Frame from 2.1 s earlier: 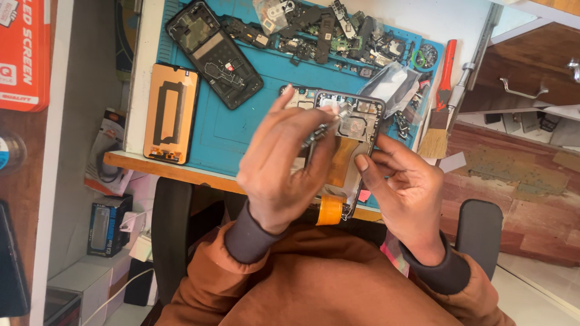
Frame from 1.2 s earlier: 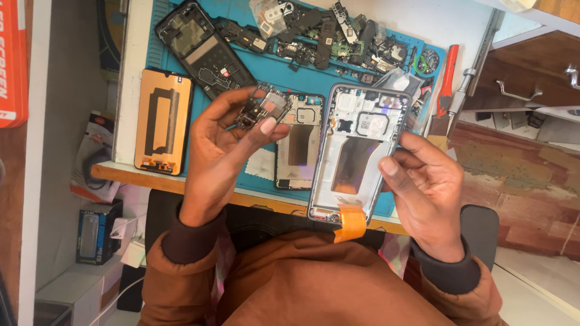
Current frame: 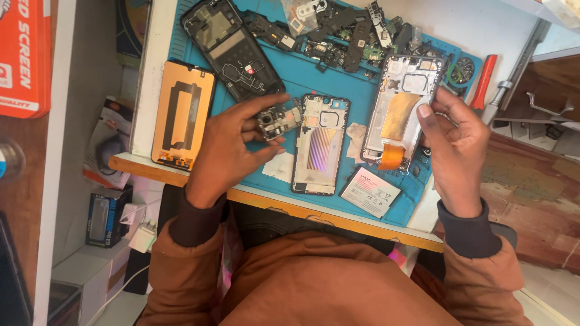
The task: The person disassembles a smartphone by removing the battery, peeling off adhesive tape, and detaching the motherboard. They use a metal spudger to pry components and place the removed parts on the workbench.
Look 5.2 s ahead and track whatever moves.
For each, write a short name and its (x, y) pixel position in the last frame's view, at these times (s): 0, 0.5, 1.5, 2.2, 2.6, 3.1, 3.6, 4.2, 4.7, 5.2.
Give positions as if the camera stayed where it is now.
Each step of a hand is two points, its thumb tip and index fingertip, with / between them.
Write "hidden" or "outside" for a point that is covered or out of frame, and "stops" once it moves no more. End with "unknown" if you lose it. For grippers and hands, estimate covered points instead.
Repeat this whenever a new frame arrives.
phone mid-frame with orange tape: (402, 112) (391, 116) (404, 117) (389, 125) (384, 127) (354, 163) (357, 184) (334, 168) (331, 176) (326, 171)
phone motherboard with camera module: (279, 120) (292, 122) (271, 138) stops
metal tweezers: (438, 180) (438, 180) (438, 180) (438, 180) (438, 180) (438, 180) (438, 180) (438, 180) (447, 175) (538, 142)
left hand: (284, 148)/(289, 92) (295, 152)/(300, 101) (262, 163)/(265, 118) (259, 160)/(255, 119) (261, 159)/(248, 120) (336, 145)/(327, 105) (374, 149)/(361, 87) (340, 135)/(350, 104) (343, 149)/(362, 115) (338, 141)/(354, 116)
right hand: (421, 111)/(428, 85) (409, 116)/(425, 86) (424, 126)/(438, 90) (409, 132)/(420, 98) (404, 136)/(415, 101) (381, 173)/(387, 134) (379, 196)/(393, 152) (459, 161)/(461, 153) (454, 152)/(461, 153) (510, 129)/(498, 137)

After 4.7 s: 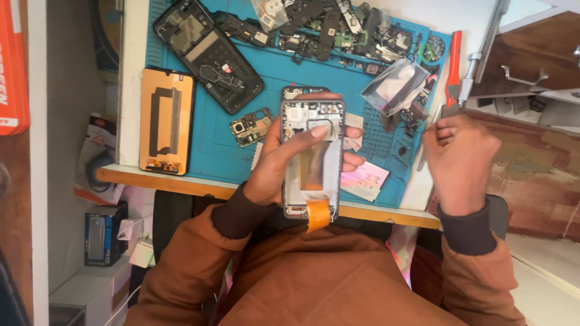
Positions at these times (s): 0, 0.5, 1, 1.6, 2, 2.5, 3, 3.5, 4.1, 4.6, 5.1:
phone mid-frame with orange tape: (312, 159) (307, 155) (311, 159) (312, 161) (310, 159) (309, 157) (314, 168) (317, 170) (320, 173) (325, 174) (327, 180)
metal tweezers: (426, 147) (504, 101) (511, 106) (489, 103) (469, 98) outside (442, 121) (382, 162) (366, 151) (367, 153) (370, 157)
left hand: (318, 130)/(335, 97) (314, 124)/(329, 99) (322, 128)/(335, 100) (326, 129)/(337, 103) (322, 128)/(335, 104) (321, 128)/(332, 103) (313, 127)/(335, 96) (339, 146)/(347, 113) (352, 156)/(354, 123) (358, 161)/(361, 128) (357, 168)/(364, 140)
right hand: (434, 127)/(441, 127) (482, 96)/(473, 106) (472, 104)/(472, 108) (447, 108)/(464, 98) (441, 106)/(452, 89) (555, 99)/outside (454, 118)/(451, 107) (373, 156)/(380, 142) (381, 152)/(384, 143) (386, 154)/(391, 149) (388, 159)/(392, 151)

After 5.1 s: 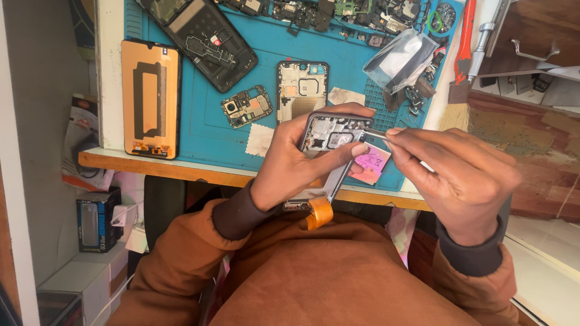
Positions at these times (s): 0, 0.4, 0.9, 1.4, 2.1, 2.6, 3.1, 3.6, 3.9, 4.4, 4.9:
phone mid-frame with orange tape: (326, 163) (326, 163) (326, 161) (323, 165) (331, 179) (339, 188) (346, 189) (372, 181) (374, 177) (375, 172) (374, 169)
metal tweezers: (379, 136) (379, 139) (377, 134) (376, 138) (402, 147) (380, 211) (376, 219) (386, 222) (366, 185) (359, 183) (355, 181)
left hand: (359, 150)/(367, 120) (358, 151)/(368, 119) (357, 148)/(365, 113) (356, 146)/(366, 113) (339, 148)/(357, 93) (292, 146)/(371, 134) (314, 170)/(385, 130) (335, 204)/(372, 128) (338, 204)/(360, 129) (343, 194)/(355, 132) (340, 190)/(354, 135)
right hand: (393, 140)/(399, 131) (395, 145)/(400, 134) (394, 145)/(400, 134) (388, 142)/(390, 126) (403, 157)/(411, 136) (374, 196)/(378, 177) (367, 190)/(372, 184) (368, 195)/(372, 188) (360, 194)/(369, 186) (352, 191)/(363, 183) (350, 189)/(361, 181)

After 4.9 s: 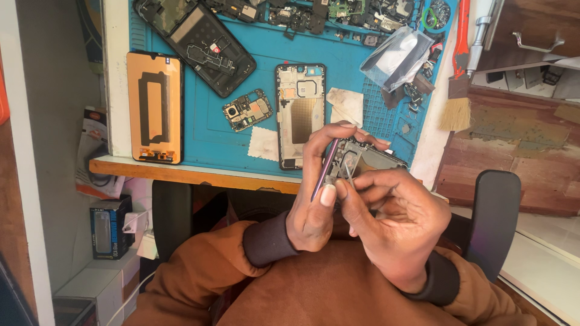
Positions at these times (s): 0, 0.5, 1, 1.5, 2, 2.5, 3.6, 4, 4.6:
phone mid-frame with orange tape: (365, 166) (365, 165) (363, 163) (362, 167) (360, 165) (352, 156) (346, 149) (345, 149) (350, 155)
metal tweezers: (351, 179) (349, 177) (346, 176) (335, 182) (333, 187) (326, 182) (317, 181) stops
left hand: (332, 187)/(346, 134) (333, 183)/(348, 135) (328, 178)/(345, 131) (314, 141)/(322, 144) (310, 139)/(330, 157) (302, 142)/(322, 154) (291, 139)/(310, 147) (292, 141)/(310, 148) (299, 140)/(312, 156)
right hand: (346, 187)/(356, 179) (344, 188)/(355, 179) (342, 187)/(352, 177) (332, 187)/(340, 173) (334, 196)/(343, 180) (328, 194)/(334, 183) (314, 188)/(326, 176) (314, 187)/(326, 177) (320, 189)/(327, 175)

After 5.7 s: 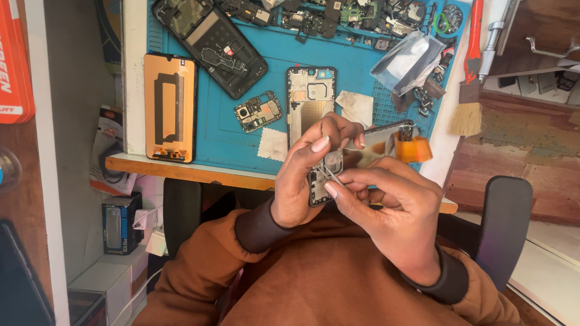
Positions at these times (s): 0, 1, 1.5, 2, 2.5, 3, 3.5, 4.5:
phone mid-frame with orange tape: (362, 158) (363, 159) (362, 158) (359, 156) (358, 160) (374, 142) (435, 170) (315, 210)
metal tweezers: (333, 178) (334, 182) (327, 177) (325, 176) (346, 173) (491, 150) (458, 152) (382, 158)
left hand: (318, 140)/(327, 157) (318, 140)/(329, 159) (316, 139)/(327, 155) (310, 138)/(324, 152) (304, 116)/(317, 147) (277, 102)/(301, 131) (332, 266)/(355, 109) (304, 218)/(318, 88)
right hand: (335, 187)/(344, 173) (333, 181)/(343, 168) (332, 183)/(340, 169) (329, 183)/(337, 169) (341, 179)/(345, 165) (504, 178)/(493, 120) (547, 228)/(470, 120) (384, 172)/(388, 142)

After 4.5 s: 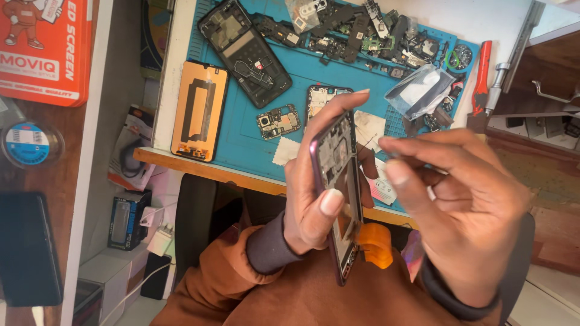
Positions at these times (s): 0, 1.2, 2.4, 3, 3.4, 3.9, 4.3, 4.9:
phone mid-frame with orange tape: (340, 195) (350, 175) (349, 160) (343, 157) (341, 156) (340, 157) (339, 155) (344, 167)
metal tweezers: (399, 158) (390, 201) (361, 155) (360, 149) (360, 150) (360, 149) (353, 153) (421, 160)
left hand: (336, 191)/(348, 95) (359, 190)/(363, 99) (353, 189)/(357, 117) (349, 181)/(356, 126) (348, 180)/(354, 131) (348, 183)/(353, 136) (352, 179)/(338, 106) (393, 185)/(358, 90)
right hand: (400, 171)/(405, 145) (374, 167)/(369, 155) (351, 165)/(358, 148) (353, 158)/(363, 142) (352, 162)/(367, 144) (354, 163)/(368, 143) (362, 168)/(366, 152) (395, 153)/(396, 140)

